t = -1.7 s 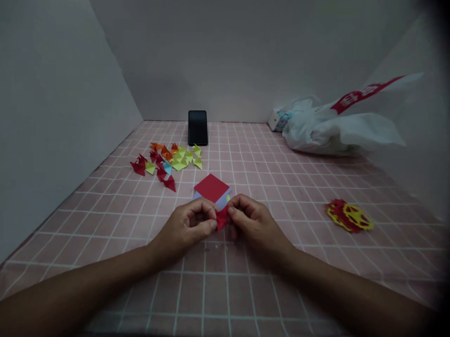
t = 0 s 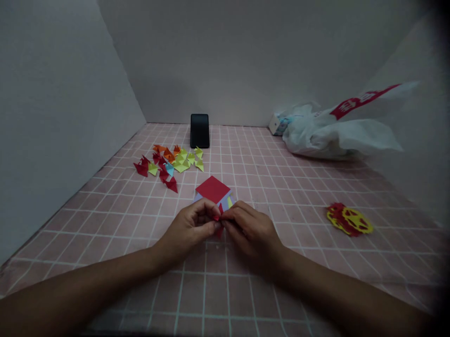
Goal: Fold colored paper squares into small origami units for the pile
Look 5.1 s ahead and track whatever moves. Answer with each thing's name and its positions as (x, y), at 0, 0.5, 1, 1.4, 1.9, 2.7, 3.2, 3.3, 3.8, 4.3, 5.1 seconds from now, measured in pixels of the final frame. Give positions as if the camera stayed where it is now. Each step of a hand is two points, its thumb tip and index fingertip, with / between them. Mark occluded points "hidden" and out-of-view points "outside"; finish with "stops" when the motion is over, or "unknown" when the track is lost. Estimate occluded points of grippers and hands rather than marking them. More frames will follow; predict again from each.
red folded origami unit: (219, 220) (218, 221) (199, 192) (149, 180) (151, 181) (152, 181) (155, 181) (156, 181) (157, 183) (158, 183) hidden
left hand: (224, 225)/(218, 218) (218, 223)/(217, 218) (202, 192)/(199, 190) (154, 178)/(155, 177) (155, 179)/(154, 173) (141, 176)/(143, 173) (153, 180)/(153, 181) (153, 181)/(154, 181) (155, 184)/(158, 181) (165, 186)/(168, 180) (166, 183)/(170, 178)
right hand: (226, 220)/(220, 223) (226, 221)/(220, 223) (227, 217)/(222, 216) (226, 220)/(220, 218) (226, 218)/(221, 216) (225, 212)/(218, 200) (223, 214)/(216, 202) (225, 212)/(218, 201) (225, 200)/(220, 190) (219, 200)/(215, 198) (180, 189)/(171, 191)

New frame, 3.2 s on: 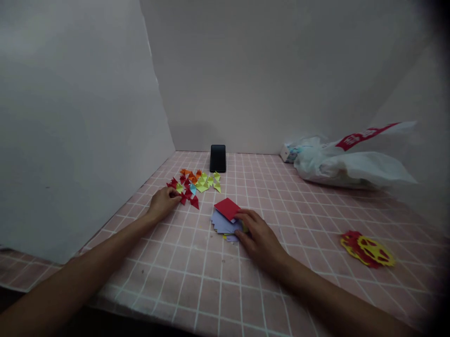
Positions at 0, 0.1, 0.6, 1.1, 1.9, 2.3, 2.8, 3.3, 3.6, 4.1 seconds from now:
red folded origami unit: (181, 198) (182, 198) (183, 199) (184, 199) hidden hidden hidden hidden hidden (185, 187)
left hand: (180, 196)/(180, 198) (180, 198)/(180, 198) (181, 200)/(184, 198) (189, 202)/(192, 198) (191, 199)/(194, 196) (193, 200)/(194, 197) (192, 202)/(194, 199) (194, 197)/(196, 196) (195, 200)/(196, 197) (191, 202)/(194, 200)
right hand: (238, 230)/(232, 218) (240, 228)/(233, 217) (240, 215)/(236, 207) (235, 215)/(231, 214) (201, 205)/(194, 206) (202, 206)/(197, 207) (204, 206)/(199, 208) (201, 199)/(200, 202) (200, 200)/(203, 203) (198, 197)/(199, 198)

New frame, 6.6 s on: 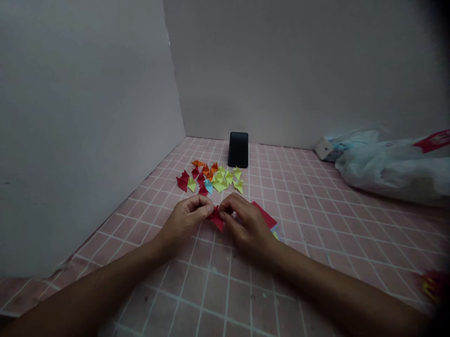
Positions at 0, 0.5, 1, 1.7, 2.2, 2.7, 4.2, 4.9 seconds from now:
red folded origami unit: (217, 216) (217, 216) (216, 213) (220, 210) (219, 211) (221, 208) (222, 202) (218, 208)
left hand: (214, 207)/(211, 212) (216, 206)/(215, 212) (215, 207)/(212, 206) (218, 211)/(215, 207) (216, 213)/(216, 212) (215, 212)/(218, 210) (215, 211)/(212, 202) (215, 207)/(209, 201)
right hand: (222, 214)/(223, 220) (222, 213)/(225, 220) (224, 210)/(226, 217) (219, 206)/(225, 215) (220, 207)/(224, 213) (220, 210)/(223, 212) (225, 204)/(229, 203) (219, 211)/(223, 214)

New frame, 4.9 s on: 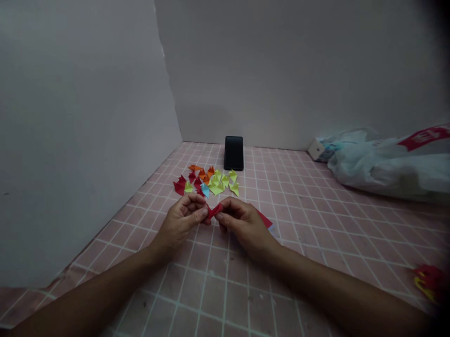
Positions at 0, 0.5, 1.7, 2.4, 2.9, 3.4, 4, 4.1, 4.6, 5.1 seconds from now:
left hand: (211, 210)/(205, 205) (214, 217)/(210, 213) (209, 216)/(211, 215) (204, 215)/(209, 218) (202, 214)/(207, 220) (206, 217)/(208, 223) (208, 219)/(210, 216) (207, 218)/(207, 213) (207, 220)/(212, 222) (206, 218)/(211, 219)

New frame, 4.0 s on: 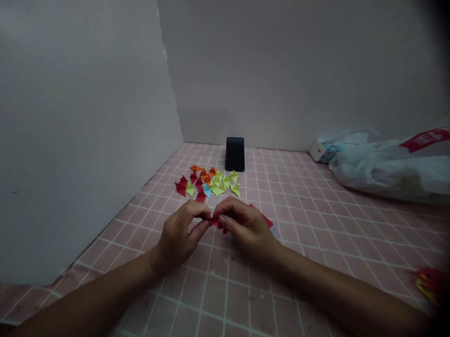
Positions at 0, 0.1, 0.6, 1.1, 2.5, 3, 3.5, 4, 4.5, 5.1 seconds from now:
left hand: (210, 220)/(211, 216) (208, 218)/(209, 213) (209, 220)/(214, 222) (208, 218)/(212, 219) (212, 220)/(215, 219) (217, 227)/(218, 222) (213, 221)/(211, 214) stops

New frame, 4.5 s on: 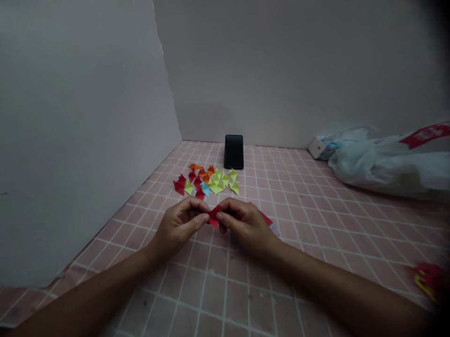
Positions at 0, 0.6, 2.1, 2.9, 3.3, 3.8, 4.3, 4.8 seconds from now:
right hand: (215, 215)/(217, 221) (215, 216)/(216, 221) (215, 218)/(215, 219) (214, 217)/(214, 215) (215, 216)/(215, 218) (216, 213)/(218, 217) (216, 212)/(220, 216) (217, 217)/(210, 214)

